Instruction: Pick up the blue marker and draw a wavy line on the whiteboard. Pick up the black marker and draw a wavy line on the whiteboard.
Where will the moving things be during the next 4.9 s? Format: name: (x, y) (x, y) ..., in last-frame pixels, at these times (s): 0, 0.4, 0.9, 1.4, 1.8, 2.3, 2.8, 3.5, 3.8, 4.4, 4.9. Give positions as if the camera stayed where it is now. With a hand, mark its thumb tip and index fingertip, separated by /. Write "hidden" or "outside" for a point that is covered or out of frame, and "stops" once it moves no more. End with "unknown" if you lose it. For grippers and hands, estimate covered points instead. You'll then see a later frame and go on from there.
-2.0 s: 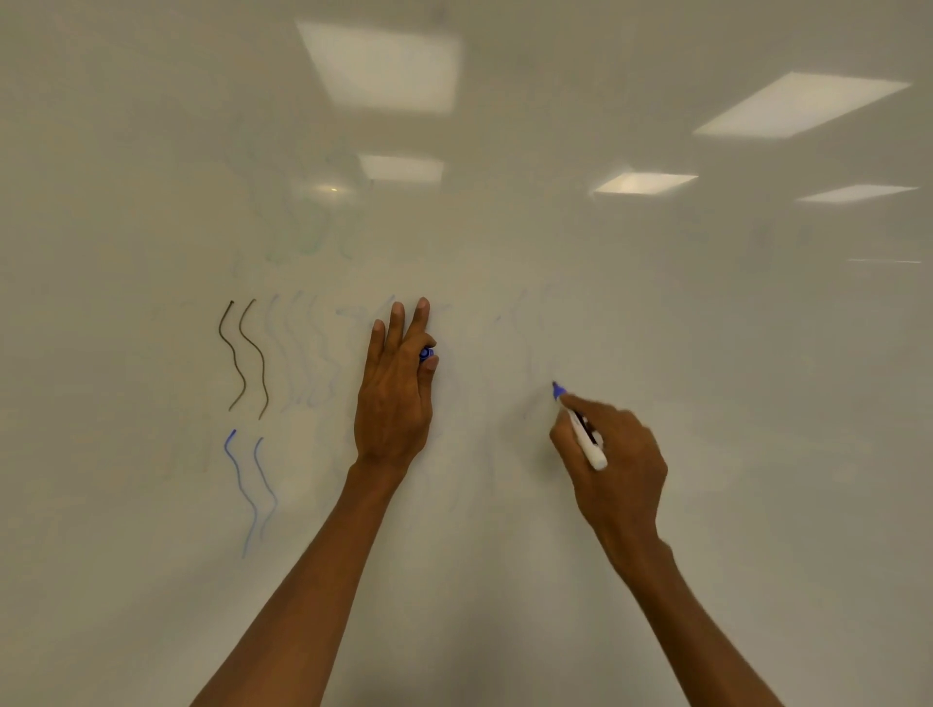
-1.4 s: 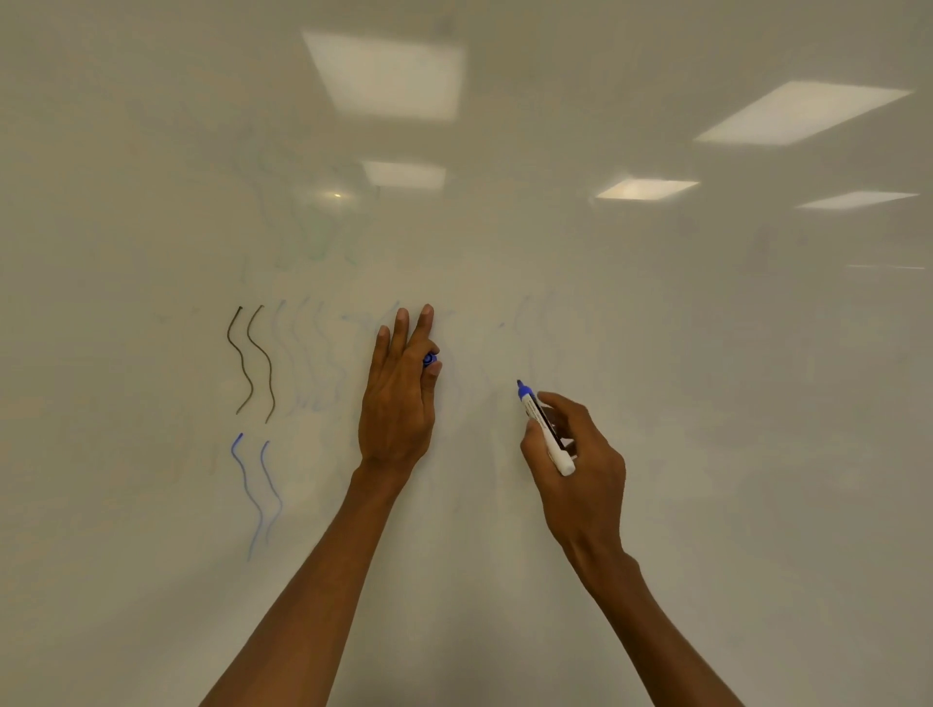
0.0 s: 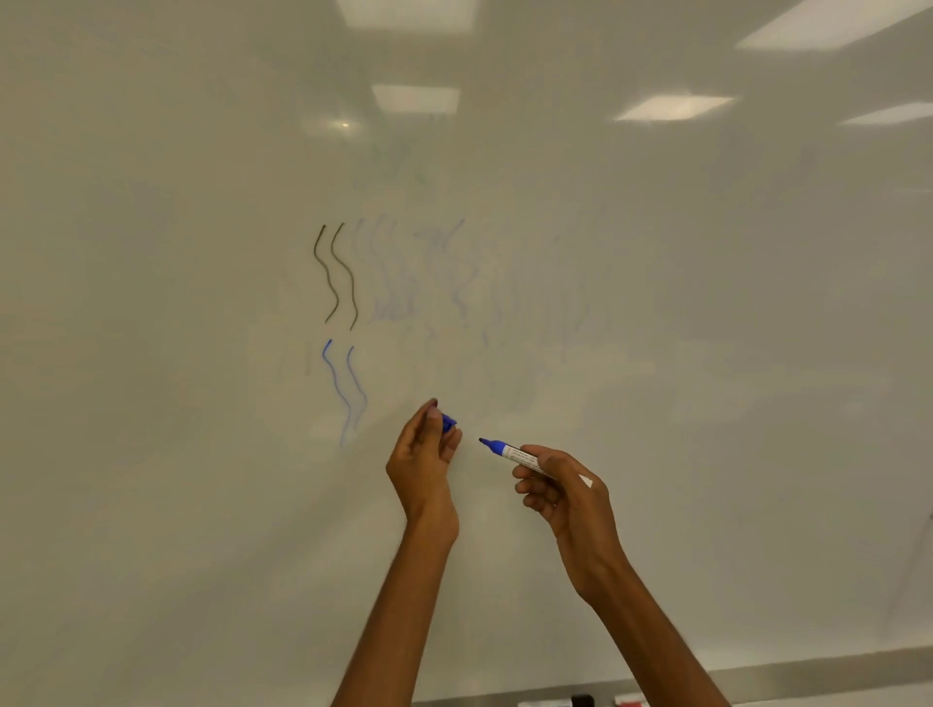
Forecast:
blue whiteboard marker: (534, 462) (497, 499) (486, 509) (391, 588) outside outside outside hidden hidden hidden hidden
blue marker cap: (446, 423) (439, 475) (448, 500) (354, 584) outside outside outside hidden hidden hidden hidden
left hand: (436, 414)/(436, 406) (428, 469)/(429, 461) (435, 495)/(436, 488) (340, 577)/(340, 572) outside outside outside outside outside (518, 705)/outside (523, 697)/(533, 705)
right hand: (546, 462)/(521, 452) (507, 496)/(485, 488) (501, 509)/(487, 505) (414, 581)/(407, 578) (293, 688)/(287, 688) outside outside outside outside/(442, 703) (601, 706)/(597, 706) (587, 700)/outside

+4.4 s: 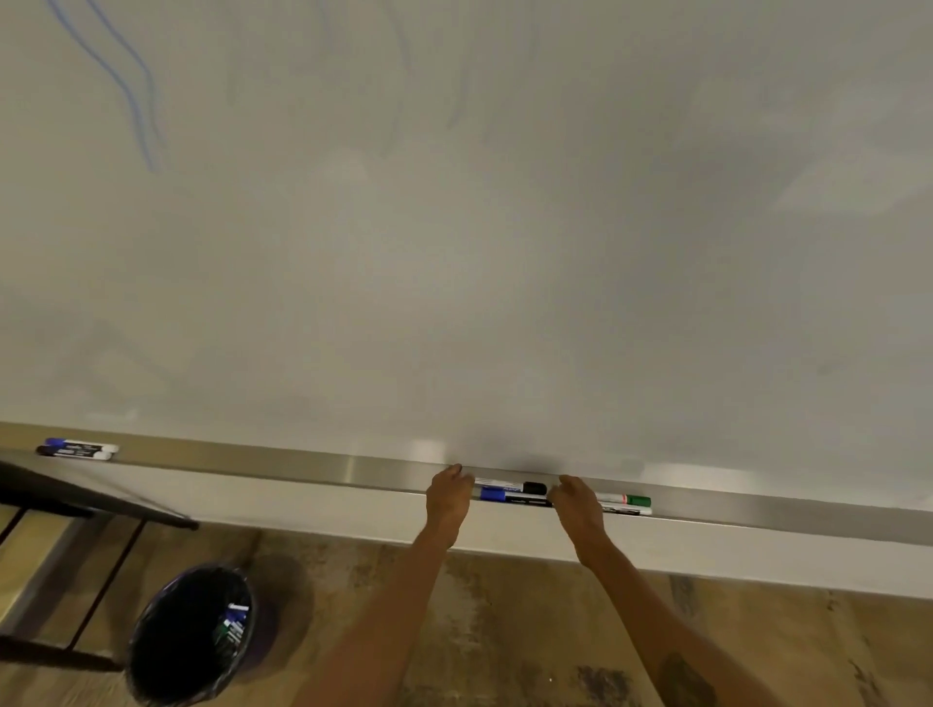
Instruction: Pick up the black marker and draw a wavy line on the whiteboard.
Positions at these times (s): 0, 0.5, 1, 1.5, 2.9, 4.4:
black whiteboard marker: (510, 485) (510, 485) (509, 482) (512, 444) (416, 327) (547, 97)
black marker cap: (535, 488) (535, 488) (535, 482) (550, 436) (394, 328) (554, 44)
left hand: (468, 479)/(473, 481) (474, 474)/(481, 484) (473, 480)/(482, 491) (479, 449)/(474, 444) (354, 292)/(381, 288) (518, 0)/(572, 19)
right hand: (554, 496)/(551, 494) (542, 487)/(539, 494) (541, 486)/(532, 488) (550, 429)/(566, 421) (354, 348)/(389, 310) (533, 82)/(504, 75)

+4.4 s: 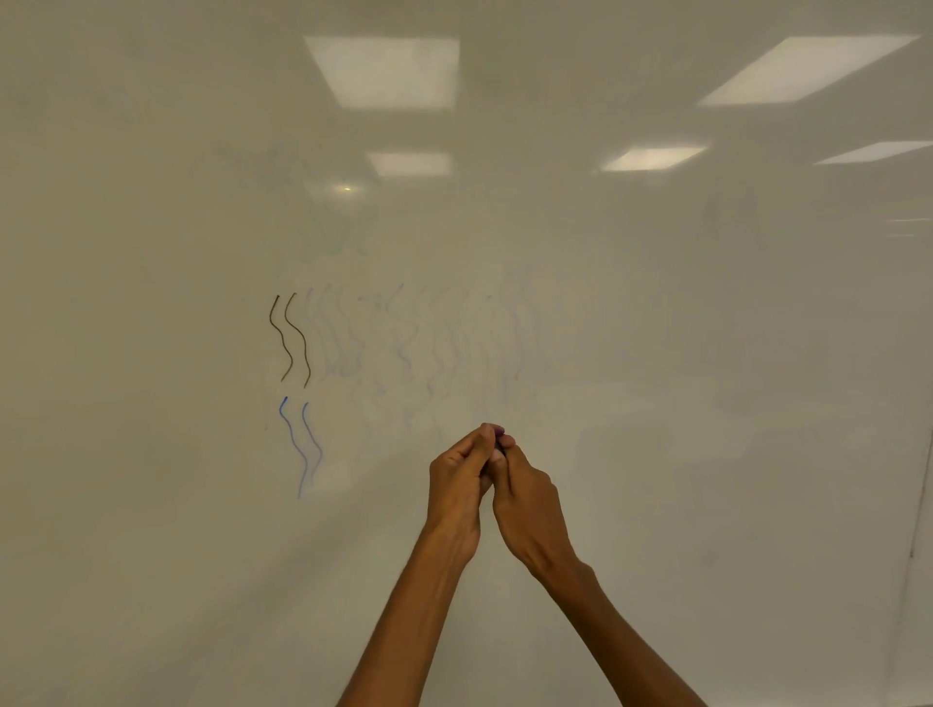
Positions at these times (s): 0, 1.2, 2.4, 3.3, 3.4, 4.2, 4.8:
black whiteboard marker: (499, 448) (580, 428) (579, 305) (587, 419) (591, 387) (608, 399) (527, 448)
black marker cap: (499, 436) (475, 374) (466, 333) (467, 335) (466, 334) (467, 331) (448, 395)
left hand: (488, 433)/(503, 433) (485, 368)/(492, 364) (470, 331)/(471, 322) (472, 330)/(470, 326) (470, 330)/(470, 324) (470, 329)/(471, 329) (442, 378)/(445, 368)
right hand: (496, 450)/(483, 445) (578, 407)/(570, 392) (570, 300)/(572, 285) (578, 409)/(578, 397) (579, 383)/(583, 365) (600, 397)/(601, 382) (533, 446)/(520, 437)

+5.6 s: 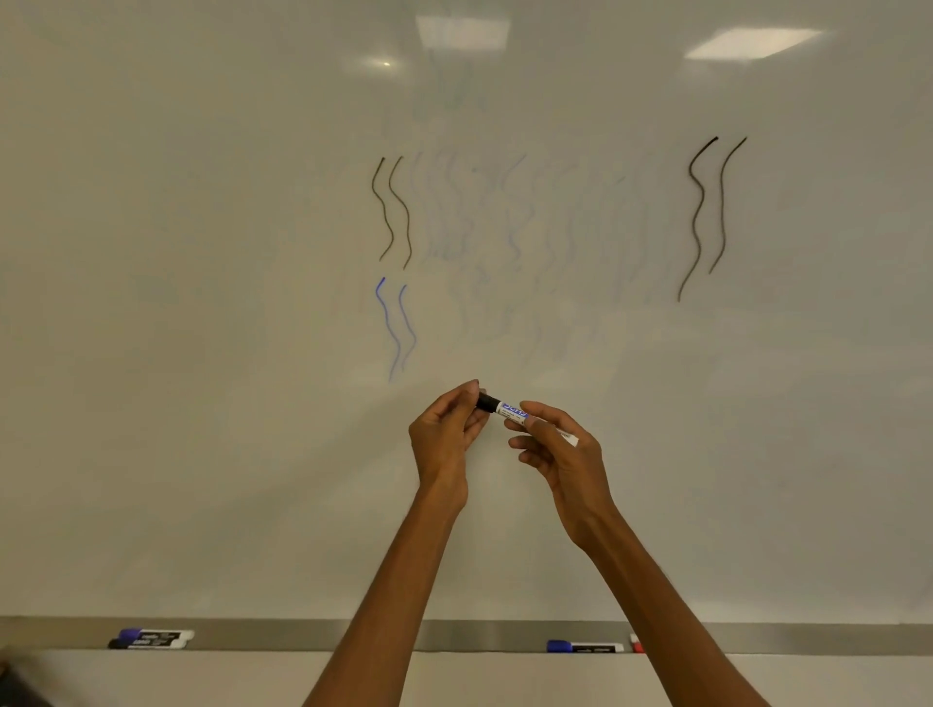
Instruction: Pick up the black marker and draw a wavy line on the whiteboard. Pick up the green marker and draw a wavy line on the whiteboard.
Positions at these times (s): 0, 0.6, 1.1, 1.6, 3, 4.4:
black whiteboard marker: (528, 420) (457, 468) (332, 507) (224, 580) (147, 593) (152, 636)
black marker cap: (487, 402) (422, 457) (300, 500) (185, 581) (123, 595) (124, 635)
left hand: (474, 392)/(475, 387) (427, 443)/(429, 437) (312, 486)/(310, 483) (204, 580)/(201, 571) (120, 630)/(126, 617) (386, 652)/(381, 633)
right hand: (532, 418)/(522, 409) (481, 462)/(469, 459) (392, 503)/(390, 503) (295, 583)/(295, 571) (196, 626)/(186, 619) (421, 653)/(422, 621)

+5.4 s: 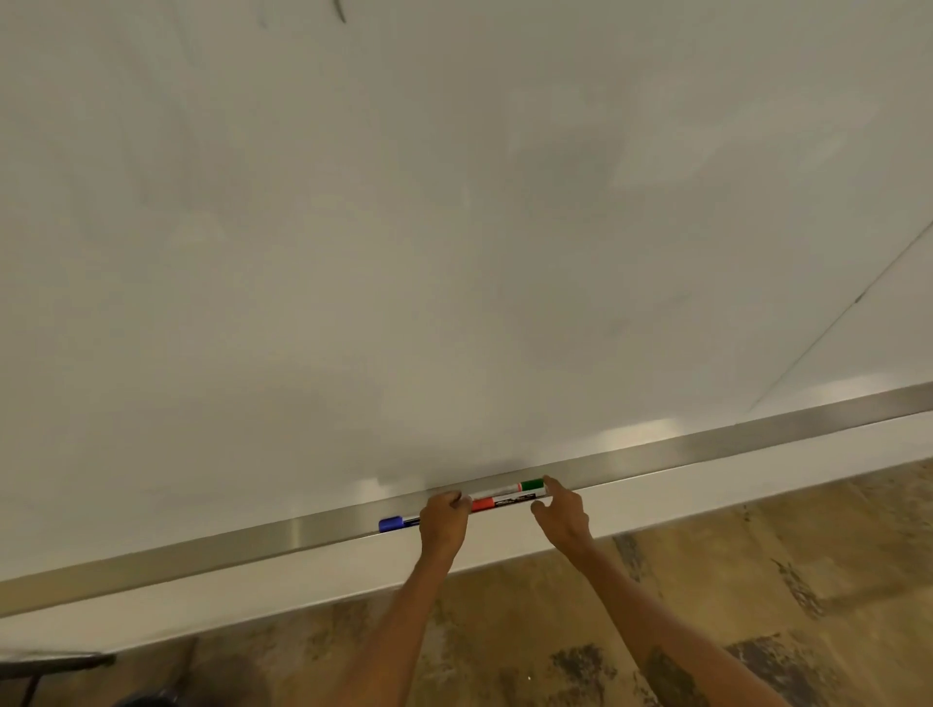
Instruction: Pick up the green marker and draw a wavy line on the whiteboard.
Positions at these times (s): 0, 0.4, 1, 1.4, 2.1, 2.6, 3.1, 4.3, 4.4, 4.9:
green whiteboard marker: (503, 490) (504, 485) (521, 428) (500, 396) (491, 320) (477, 200) outside (499, 27) outside outside
green marker cap: (532, 484) (530, 481) (569, 403) (503, 367) (322, 248) outside outside outside outside outside
left hand: (466, 502)/(470, 520) (473, 489)/(477, 494) (485, 448)/(482, 439) (427, 409)/(449, 392) (263, 215)/(304, 206) outside unknown
right hand: (535, 504)/(539, 485) (532, 495)/(532, 481) (554, 403)/(573, 393) (500, 405)/(491, 384) (357, 356)/(362, 405) (472, 111)/(416, 75) outside outside outside outside

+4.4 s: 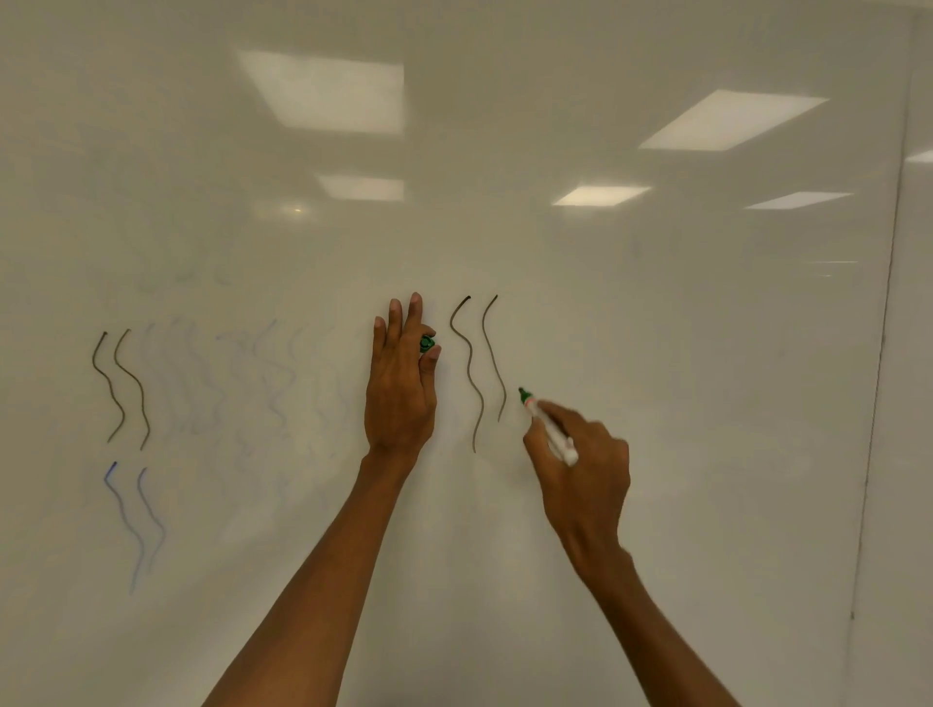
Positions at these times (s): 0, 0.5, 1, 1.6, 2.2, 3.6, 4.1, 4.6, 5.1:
green whiteboard marker: (548, 426) (553, 360) (570, 515) (474, 546) (396, 621) outside outside hidden hidden
green marker cap: (426, 344) (429, 341) (419, 342) (381, 505) (346, 597) outside outside hidden hidden
left hand: (428, 344)/(407, 305) (431, 341)/(412, 302) (419, 348)/(420, 329) (364, 509)/(368, 493) (323, 601)/(332, 575) outside outside outside outside
right hand: (536, 425)/(538, 405) (549, 364)/(550, 356) (560, 513)/(556, 501) (477, 545)/(465, 535) (394, 625)/(390, 607) outside outside outside outside

